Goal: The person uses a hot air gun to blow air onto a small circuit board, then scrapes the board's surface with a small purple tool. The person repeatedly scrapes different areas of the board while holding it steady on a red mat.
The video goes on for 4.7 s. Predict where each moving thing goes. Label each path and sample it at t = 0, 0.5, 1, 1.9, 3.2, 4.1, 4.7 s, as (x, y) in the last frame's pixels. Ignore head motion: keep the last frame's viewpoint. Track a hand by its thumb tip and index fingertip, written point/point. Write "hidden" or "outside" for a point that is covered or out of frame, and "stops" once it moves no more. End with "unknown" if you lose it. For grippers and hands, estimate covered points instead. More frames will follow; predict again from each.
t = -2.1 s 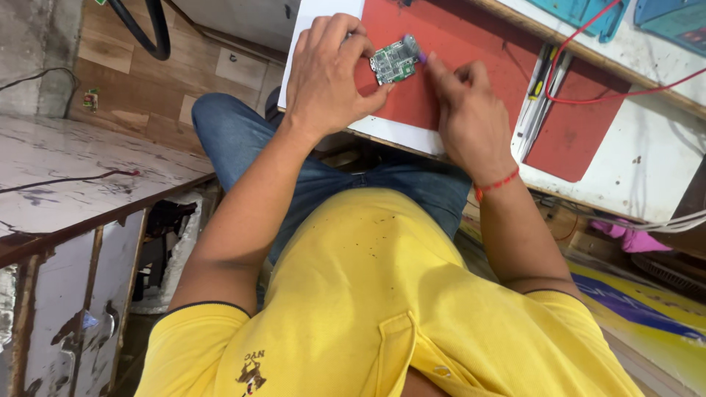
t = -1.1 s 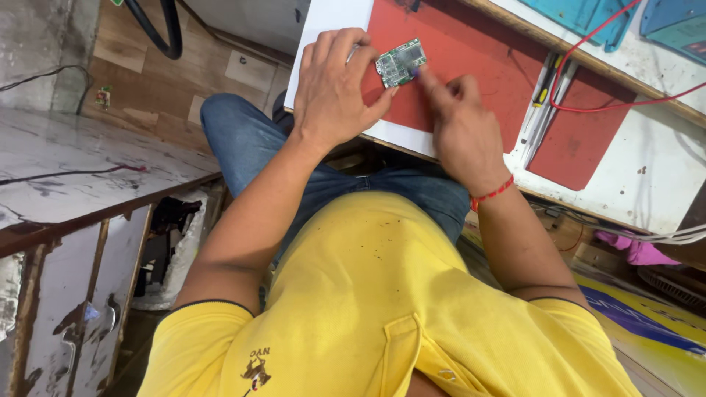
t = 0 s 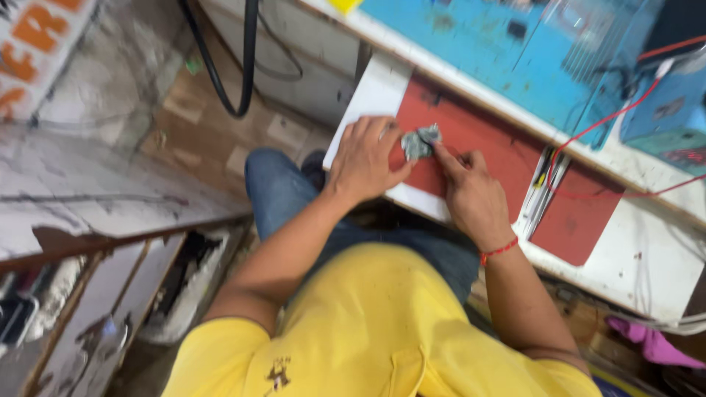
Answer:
left hand: (409, 164)/(401, 133) (411, 163)/(401, 134) (421, 188)/(421, 147) (411, 271)/(425, 251) (411, 161)/(396, 134) stops

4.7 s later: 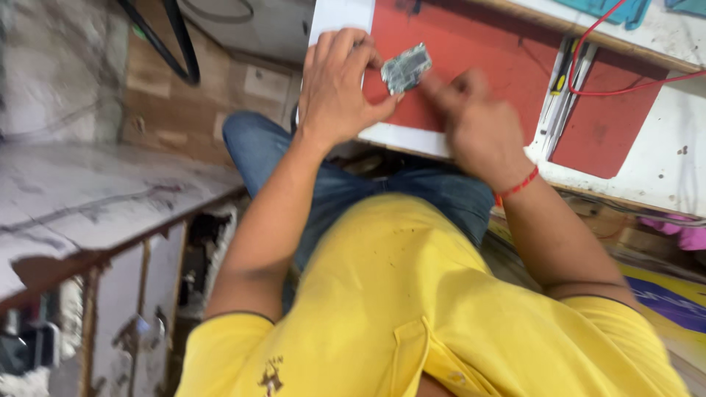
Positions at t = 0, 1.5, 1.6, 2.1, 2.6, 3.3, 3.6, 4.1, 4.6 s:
small purple brush: (418, 75) (406, 88) (431, 57) (428, 62) (423, 56) (428, 66) (429, 54) (418, 54) (420, 97)
right hand: (449, 110)/(422, 79) (453, 111)/(425, 76) (457, 107)/(434, 69) (460, 116)/(432, 70) (454, 102)/(425, 65) (455, 108)/(433, 71) (457, 104)/(431, 65) (449, 101)/(422, 68) (452, 124)/(426, 94)

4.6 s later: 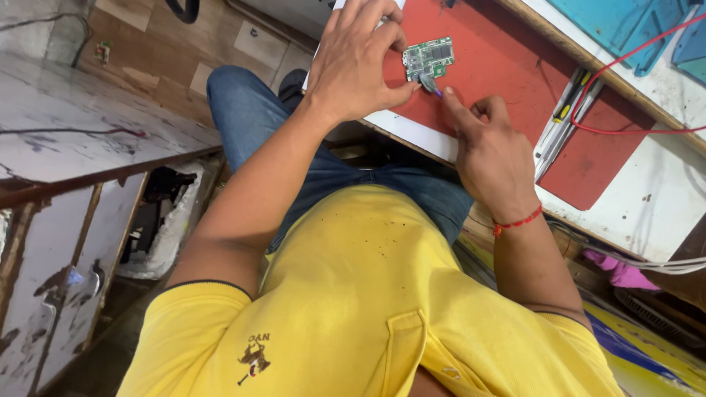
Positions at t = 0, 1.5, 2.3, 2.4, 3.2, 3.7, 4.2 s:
small purple brush: (437, 92) (439, 53) (456, 51) (436, 68) (447, 69) (451, 59) (423, 78)
left hand: (410, 85)/(393, 54) (410, 85)/(396, 50) (406, 82)/(391, 58) (405, 83)/(390, 59) (408, 82)/(391, 58) (409, 83)/(395, 56) (413, 85)/(406, 45)
right hand: (462, 127)/(443, 90) (457, 92)/(445, 56) (468, 99)/(453, 62) (469, 103)/(452, 64) (470, 105)/(456, 66) (472, 97)/(459, 61) (460, 101)/(445, 64)

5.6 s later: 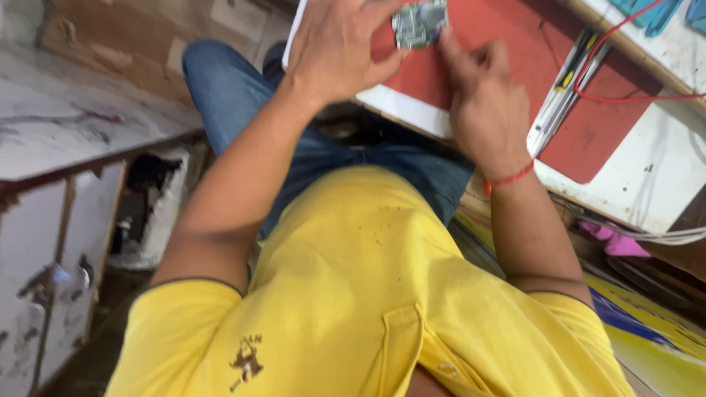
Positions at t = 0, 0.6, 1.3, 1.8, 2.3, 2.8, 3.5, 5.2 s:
small purple brush: (438, 33) (412, 40) (442, 16) (421, 16) (423, 42) (408, 53) (451, 30) (428, 48)
right hand: (467, 77)/(446, 34) (451, 71)/(429, 28) (456, 70)/(438, 26) (443, 68)/(426, 29) (449, 82)/(432, 41) (449, 84)/(430, 42) (462, 85)/(446, 43) (452, 89)/(441, 46)

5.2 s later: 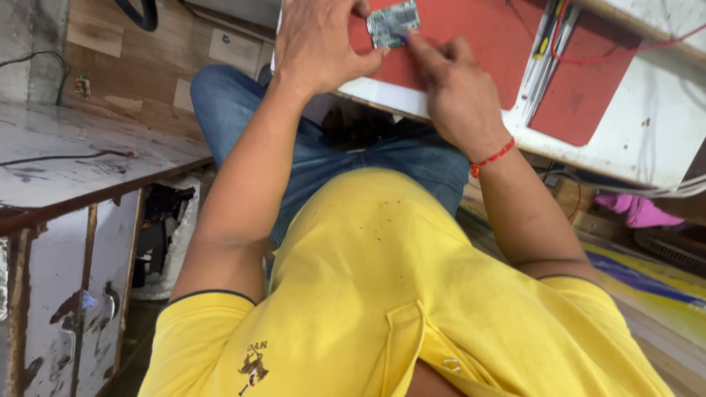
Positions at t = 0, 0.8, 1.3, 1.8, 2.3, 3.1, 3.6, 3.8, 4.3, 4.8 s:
small purple brush: (403, 34) (385, 40) (390, 42) (388, 41) (386, 38) (401, 44) (417, 12) (424, 29) (413, 21) (397, 33)
right hand: (431, 69)/(414, 30) (428, 64)/(402, 27) (433, 71)/(410, 32) (426, 67)/(403, 27) (422, 67)/(401, 29) (437, 74)/(414, 32) (445, 59)/(426, 18) (446, 61)/(431, 21) (443, 68)/(423, 22) (431, 68)/(407, 27)

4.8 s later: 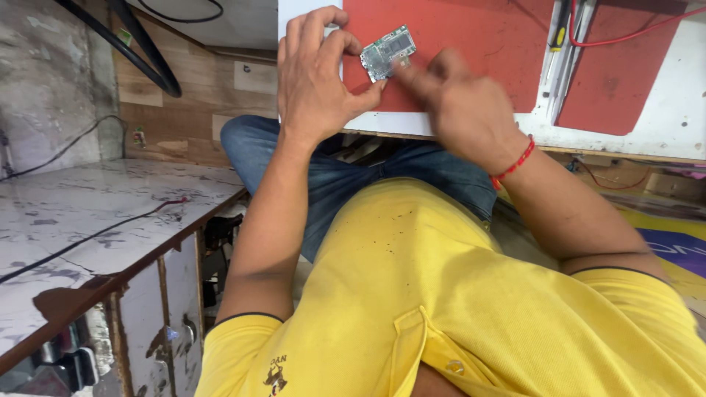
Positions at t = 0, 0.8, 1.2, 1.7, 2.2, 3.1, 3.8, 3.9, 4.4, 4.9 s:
small purple brush: (392, 66) (382, 74) (412, 36) (398, 46) (395, 61) (392, 45) (402, 35) (388, 60) stops
right hand: (432, 93)/(400, 59) (432, 90)/(398, 60) (443, 79)/(413, 45) (430, 78)/(405, 48) (432, 78)/(404, 47) (428, 83)/(395, 52) (434, 74)/(404, 43) (423, 83)/(394, 53) (426, 79)/(398, 50) (426, 81)/(399, 54)

